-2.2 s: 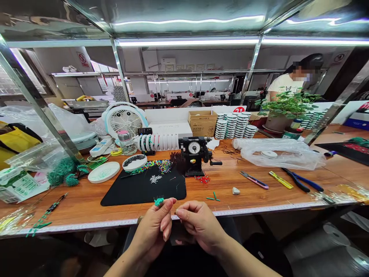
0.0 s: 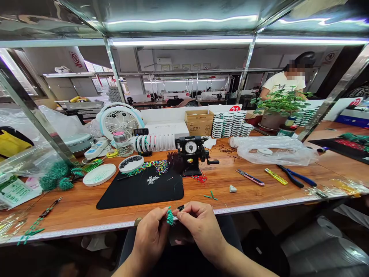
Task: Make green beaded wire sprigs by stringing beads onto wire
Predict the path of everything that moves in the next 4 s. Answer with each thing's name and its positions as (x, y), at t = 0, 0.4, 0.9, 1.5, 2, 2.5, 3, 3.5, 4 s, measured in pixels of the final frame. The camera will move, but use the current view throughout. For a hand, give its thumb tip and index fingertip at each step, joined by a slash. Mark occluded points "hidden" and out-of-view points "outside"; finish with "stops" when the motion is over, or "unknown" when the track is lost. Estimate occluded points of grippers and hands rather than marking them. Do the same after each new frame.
green beaded wire sprig: (171, 218) (169, 216) (170, 218) (123, 204) (94, 195) stops
pink and blue thread snips: (251, 178) (251, 178) (251, 178) (251, 178) (251, 178) (251, 178) (246, 173) (198, 202) (175, 222)
left hand: (166, 219)/(169, 210) (167, 219)/(170, 209) (172, 219)/(174, 221) (105, 185)/(103, 179) (178, 200)/(178, 209) (163, 192)/(160, 194) (153, 200)/(154, 197) (155, 206)/(152, 213) (161, 214)/(158, 222)
right hand: (177, 210)/(180, 222) (177, 210)/(180, 223) (173, 213)/(172, 222) (185, 197)/(186, 204) (187, 217)/(182, 223) (210, 194)/(208, 197) (252, 175)/(252, 178) (201, 202)/(197, 215) (180, 219)/(180, 245)

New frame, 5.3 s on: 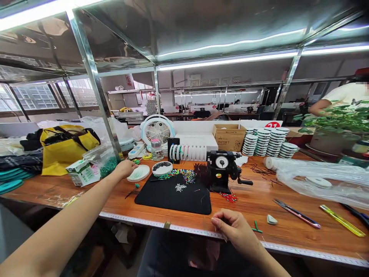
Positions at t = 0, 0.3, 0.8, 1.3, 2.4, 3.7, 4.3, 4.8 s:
thin dark wire: hidden hidden (204, 180) (208, 203) (205, 217) (213, 212) (220, 209) (185, 210)
left hand: (144, 156)/(141, 160) (177, 173)/(176, 174) (207, 182)/(203, 185) (210, 200)/(207, 204) (199, 214)/(202, 216) (214, 207)/(212, 217) (222, 210)/(225, 214) (213, 208)/(211, 211)
right hand: (212, 218)/(214, 227) (214, 217)/(216, 227) (215, 217)/(217, 225) (218, 209)/(215, 214) (211, 218)/(209, 227) (218, 212)/(218, 223) (226, 210)/(223, 220) (220, 215)/(220, 222)

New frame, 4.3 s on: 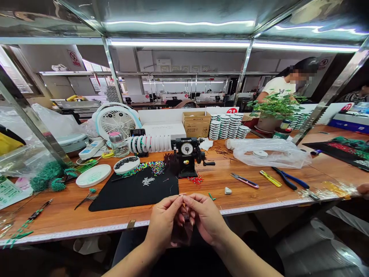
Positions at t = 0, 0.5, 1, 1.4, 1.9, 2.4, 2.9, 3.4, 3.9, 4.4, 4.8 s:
thin dark wire: (182, 197) (146, 208) (163, 203) (165, 204) (169, 203) (184, 203) (184, 207) (181, 208) (183, 206) (185, 205) (175, 201)
left hand: (184, 198)/(188, 200) (175, 199)/(175, 201) (184, 199)/(183, 204) (185, 201)/(186, 205) (187, 202)/(188, 206) (163, 184)/(167, 184) (158, 189)/(163, 190) (163, 195)/(167, 192) (142, 191)/(148, 188) (156, 188)/(158, 191) (173, 192)/(174, 193)
right hand: (186, 198)/(184, 207) (183, 203)/(183, 209) (188, 202)/(187, 207) (188, 205)/(187, 206) (189, 205)/(187, 212) (189, 206)/(189, 215) (186, 208)/(186, 211) (178, 204)/(182, 213) (182, 203)/(184, 211) (183, 201)/(185, 209) (177, 205)/(179, 211)

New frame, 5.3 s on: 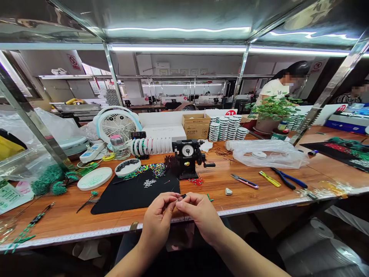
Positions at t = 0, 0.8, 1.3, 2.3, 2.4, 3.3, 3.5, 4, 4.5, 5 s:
thin dark wire: (178, 200) (189, 194) (191, 194) (187, 200) (186, 201) (188, 202) (189, 204) (195, 215) (193, 213) (191, 211)
left hand: (175, 201)/(178, 202) (186, 197)/(188, 199) (186, 197)/(189, 201) (185, 197)/(187, 200) (184, 197)/(187, 200) (185, 203)/(190, 208) (188, 206)/(190, 213) (196, 213)/(197, 220) (199, 234)/(199, 235) (194, 231)/(195, 238)
right hand: (178, 204)/(180, 210) (195, 187)/(196, 187) (200, 184)/(198, 186) (191, 203)/(186, 200) (190, 203)/(186, 199) (194, 202)/(193, 207) (194, 204)/(192, 209) (199, 210)/(197, 216) (184, 224)/(177, 223) (184, 222)/(180, 211)

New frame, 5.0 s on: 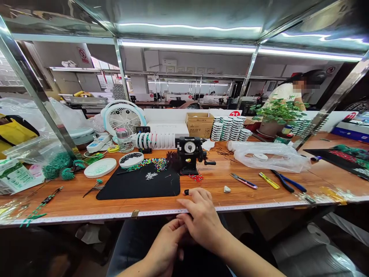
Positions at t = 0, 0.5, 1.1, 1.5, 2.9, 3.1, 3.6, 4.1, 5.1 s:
thin dark wire: (189, 203) (187, 200) (183, 195) (177, 194) (175, 192) (174, 192) (171, 192) (168, 193) (167, 187)
left hand: (191, 222)/(191, 228) (185, 212)/(184, 217) (178, 202)/(174, 207) (175, 198)/(171, 204) (168, 195)/(175, 196) (170, 192)/(173, 195) (167, 193)/(171, 195) (168, 190)/(168, 194) (166, 187)/(165, 193)
right hand: (182, 213)/(179, 202) (185, 244)/(180, 243) (185, 208)/(182, 207) (181, 198)/(180, 201) (175, 182)/(172, 184) (176, 180)/(174, 183) (174, 189)/(168, 191) (172, 186)/(173, 187) (167, 190)/(170, 192)

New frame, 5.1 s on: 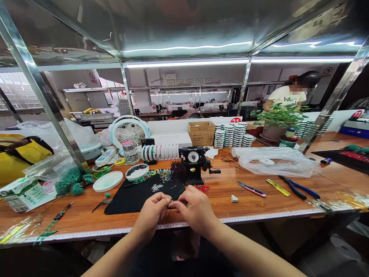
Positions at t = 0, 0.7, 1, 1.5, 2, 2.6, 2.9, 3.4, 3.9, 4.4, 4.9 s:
thin dark wire: (174, 198) (175, 199) (176, 200) (175, 196) (174, 192) (178, 196) (185, 197) (187, 196) (187, 202) (185, 203) (183, 199)
left hand: (172, 198)/(172, 205) (173, 207)/(180, 206) (172, 198)/(172, 204) (169, 207)/(176, 204) (170, 197)/(170, 201) (172, 203)/(181, 203) (183, 196)/(187, 200) (186, 199)/(188, 201) (187, 204)/(188, 210) (187, 206)/(189, 210) (182, 200)/(182, 203)
right hand: (174, 201)/(176, 203) (178, 191)/(176, 195) (173, 210)/(175, 215) (175, 192)/(172, 195) (171, 198)/(175, 202) (183, 200)/(178, 205) (186, 189)/(188, 195) (190, 189)/(191, 194) (189, 200)/(190, 205) (188, 199)/(189, 205) (190, 197)/(190, 199)

